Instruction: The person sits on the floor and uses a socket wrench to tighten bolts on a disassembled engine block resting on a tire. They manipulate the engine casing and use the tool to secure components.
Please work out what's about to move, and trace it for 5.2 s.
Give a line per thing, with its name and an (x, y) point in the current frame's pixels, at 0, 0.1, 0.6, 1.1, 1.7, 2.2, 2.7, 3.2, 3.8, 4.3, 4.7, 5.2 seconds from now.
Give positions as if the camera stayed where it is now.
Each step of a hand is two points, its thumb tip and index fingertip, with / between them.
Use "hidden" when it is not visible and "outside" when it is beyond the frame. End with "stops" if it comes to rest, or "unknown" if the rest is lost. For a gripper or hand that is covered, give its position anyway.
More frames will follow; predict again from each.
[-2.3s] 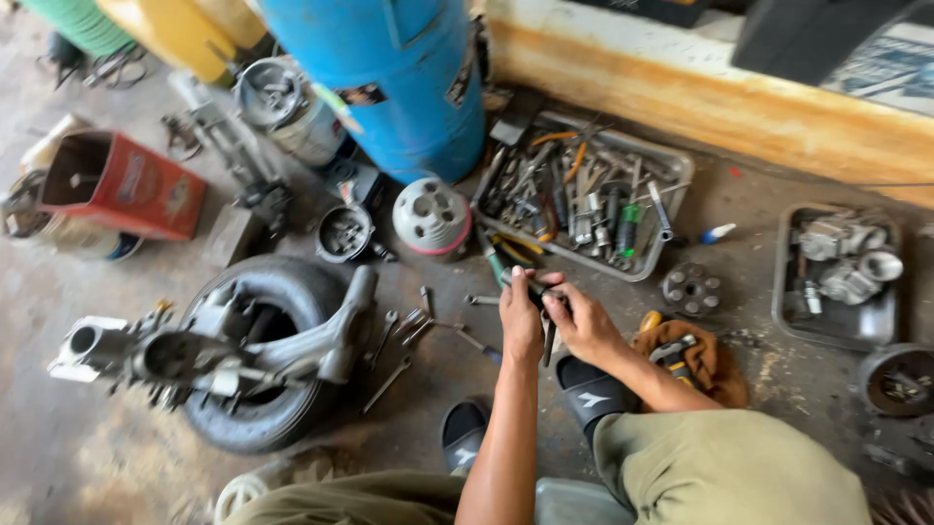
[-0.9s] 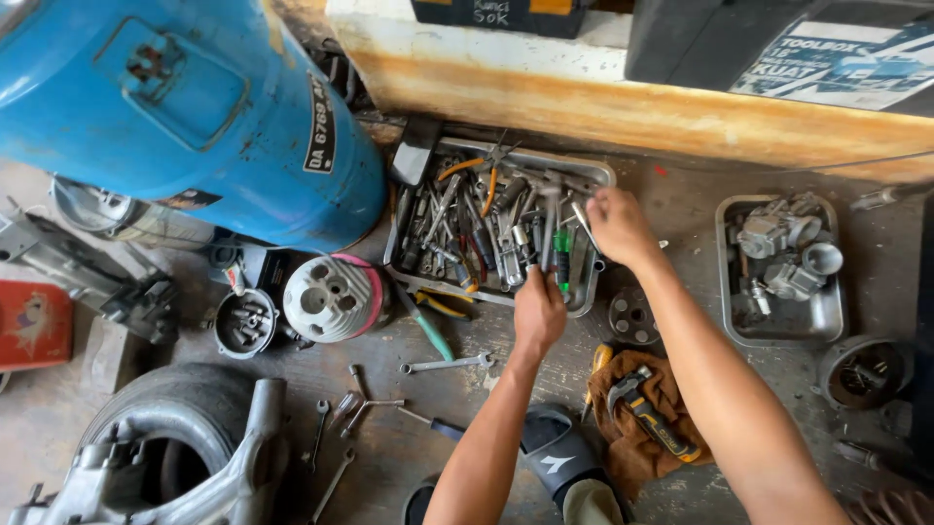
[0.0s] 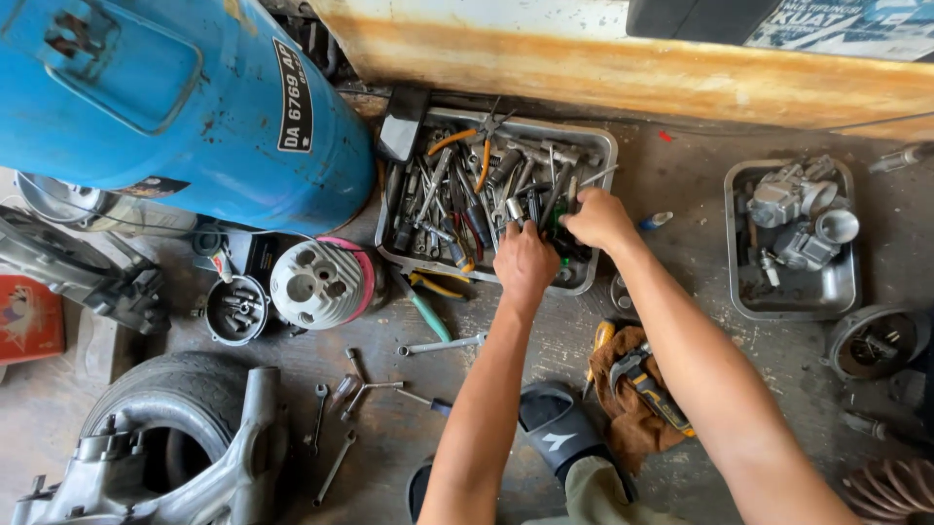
long combination wrench: (336, 467) (336, 467) (336, 467) (336, 467) (336, 467) (336, 467) (336, 467) (334, 439) (336, 435) (339, 431) (394, 349) (484, 221)
short combination wrench: (318, 417) (318, 417) (318, 417) (318, 417) (318, 417) (318, 417) (318, 417) (318, 417) (307, 400) (331, 416) (405, 355) (505, 206)
left hand: (544, 239)/(534, 240) (542, 246)/(542, 241) (562, 262)/(529, 220) (541, 282)/(533, 248) (533, 282)/(536, 257) (454, 305)/(461, 302) (345, 432)/(348, 425) (320, 450)/(317, 444) (322, 415)/(315, 418) (346, 437)/(331, 437) (418, 367)/(410, 365) (513, 230)/(507, 249)
right hand: (565, 221)/(580, 205) (571, 219)/(585, 203) (548, 219)/(566, 208) (567, 220)/(571, 206) (563, 260)/(557, 248) (543, 268)/(536, 263) (395, 374)/(385, 367) (367, 393)/(361, 378) (365, 398)/(351, 387) (371, 397)/(364, 385) (409, 356)/(407, 353) (500, 218)/(498, 227)

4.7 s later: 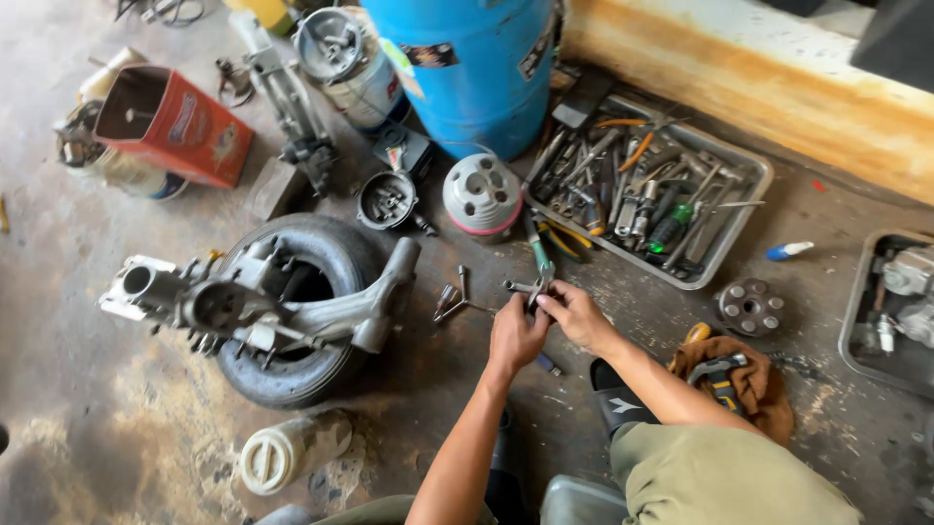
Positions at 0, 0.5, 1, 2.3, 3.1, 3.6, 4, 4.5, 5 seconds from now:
long combination wrench: (522, 290) (638, 214) (649, 189) hidden hidden hidden hidden hidden hidden
short combination wrench: (537, 295) (675, 201) (707, 194) hidden hidden hidden hidden hidden hidden
left hand: (545, 310)/(533, 308) (668, 226)/(652, 242) (656, 195)/(638, 175) (456, 329)/(455, 329) (321, 406)/(329, 400) (299, 376)/(310, 363) (312, 352)/(321, 346) (310, 356)/(320, 346) (280, 353)/(291, 339)
right hand: (539, 297)/(535, 297) (666, 209)/(660, 216) (697, 200)/(716, 182) (545, 333)/(538, 314) (466, 271)/(479, 241) (317, 374)/(329, 348) (313, 360)/(329, 371) (296, 376)/(315, 373) (315, 355)/(337, 370)

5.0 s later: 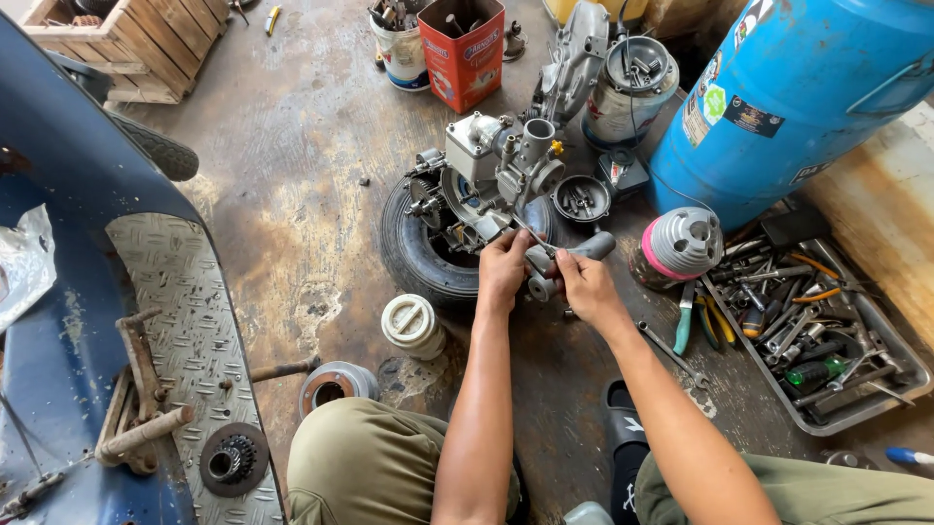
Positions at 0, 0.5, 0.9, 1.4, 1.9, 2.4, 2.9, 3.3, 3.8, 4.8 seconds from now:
Y-shaped socket wrench: (587, 309) (587, 309) (587, 309) (587, 309) (587, 309) (587, 309) (587, 309) (587, 309) (606, 312) (618, 275)
left hand: (524, 232)/(530, 229) (527, 229)/(532, 226) (523, 224)/(522, 220) (535, 221)/(537, 219) (535, 225)/(539, 225) (536, 223)/(538, 229) (537, 227)/(540, 225) (544, 229)/(549, 235) (553, 228)/(562, 230) (553, 236)/(558, 235)
right hand: (559, 252)/(551, 276) (555, 255)/(552, 270) (582, 246)/(570, 256) (558, 253)/(560, 253) (560, 251)/(560, 266) (563, 244)/(555, 268) (577, 245)/(566, 263) (561, 246)/(554, 262) (626, 306)/(625, 302) (620, 275)/(655, 250)

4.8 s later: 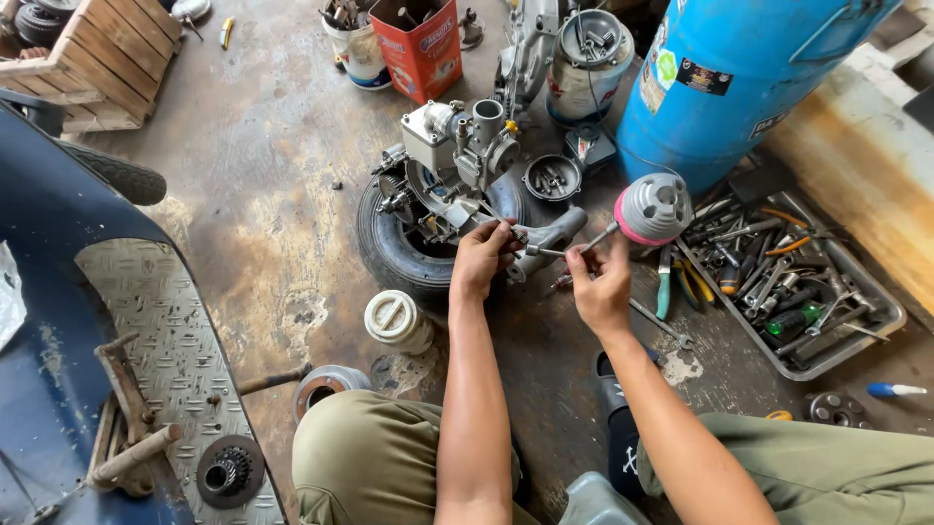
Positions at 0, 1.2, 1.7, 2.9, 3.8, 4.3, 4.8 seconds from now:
Y-shaped socket wrench: (576, 254) (552, 271) (552, 264) (555, 239) (526, 243) (533, 242) (559, 241)
left hand: (506, 222)/(513, 221) (515, 228)/(514, 220) (454, 225)/(470, 230) (479, 200)/(483, 188) (485, 195)/(492, 188) (483, 192)/(489, 186) (471, 192)/(484, 184)
right hand: (573, 253)/(603, 224) (580, 248)/(567, 231) (550, 264)/(544, 254) (550, 248)/(545, 230) (523, 253)/(512, 233) (531, 247)/(520, 233) (559, 243)/(548, 228)

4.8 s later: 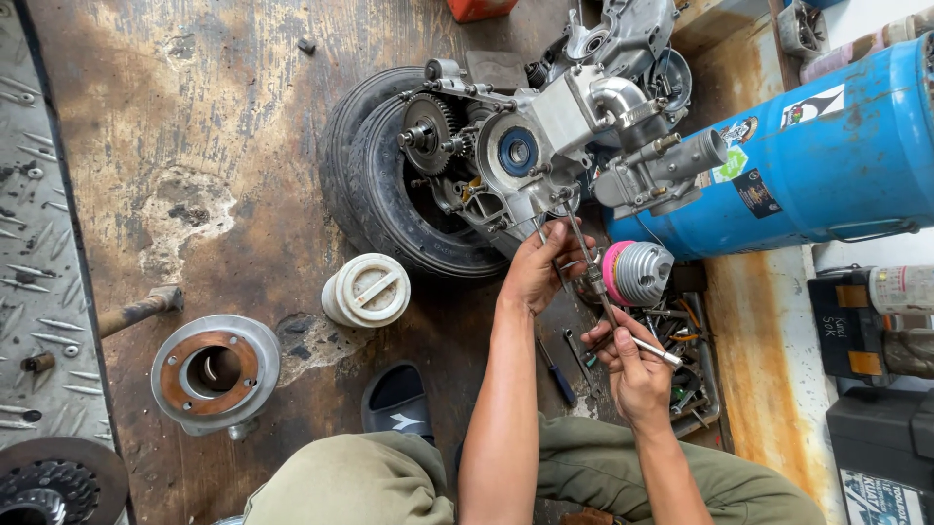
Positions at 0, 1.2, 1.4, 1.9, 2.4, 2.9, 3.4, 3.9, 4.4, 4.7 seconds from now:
Y-shaped socket wrench: (619, 328) (617, 324) (617, 325) (628, 330) (623, 326) (620, 324) (623, 322) (638, 324) (629, 324) (616, 322)
left hand: (563, 225)/(574, 222) (543, 218)/(561, 215) (544, 218)/(561, 215) (545, 220)/(563, 216) (543, 217)/(559, 213) (543, 217)/(557, 212) (541, 216)/(556, 210) (546, 214)/(565, 212) stops
right hand: (623, 334)/(617, 311) (621, 350)/(639, 329) (607, 345)/(635, 310) (624, 326)/(601, 339) (631, 320)/(595, 337) (632, 315)/(600, 339) (637, 317)/(614, 317) (633, 331)/(632, 297) (627, 317)/(625, 282) (606, 308)/(613, 270)

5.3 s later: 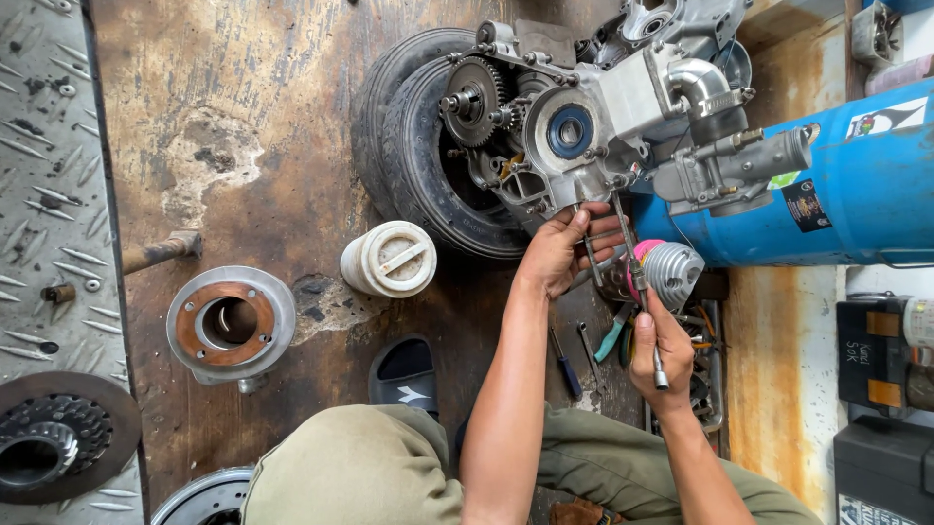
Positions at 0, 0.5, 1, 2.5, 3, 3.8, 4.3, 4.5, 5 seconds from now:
engine casing with carburetor: (606, 128) (606, 128) (606, 128) (558, 199) (542, 221) (605, 219) stops
Y-shaped socket wrench: (651, 328) (652, 327) (653, 325) hidden hidden (586, 356) (606, 360) (596, 349) (585, 344)
left hand: (584, 210)/(601, 207) (582, 209)/(599, 205) (584, 208)/(601, 202) (593, 180)/(574, 158) (571, 190)/(561, 167) (521, 218)/(506, 233) (523, 217)/(531, 239) (523, 224)/(527, 247) (523, 223)/(523, 250)
right hand: (647, 315)/(646, 287) (646, 315)/(644, 289) (647, 315)/(646, 289) (589, 272)/(554, 290) (568, 299)/(548, 315) (579, 357)/(601, 331) (602, 358)/(619, 332) (592, 350)/(607, 325) (585, 346)/(588, 321)

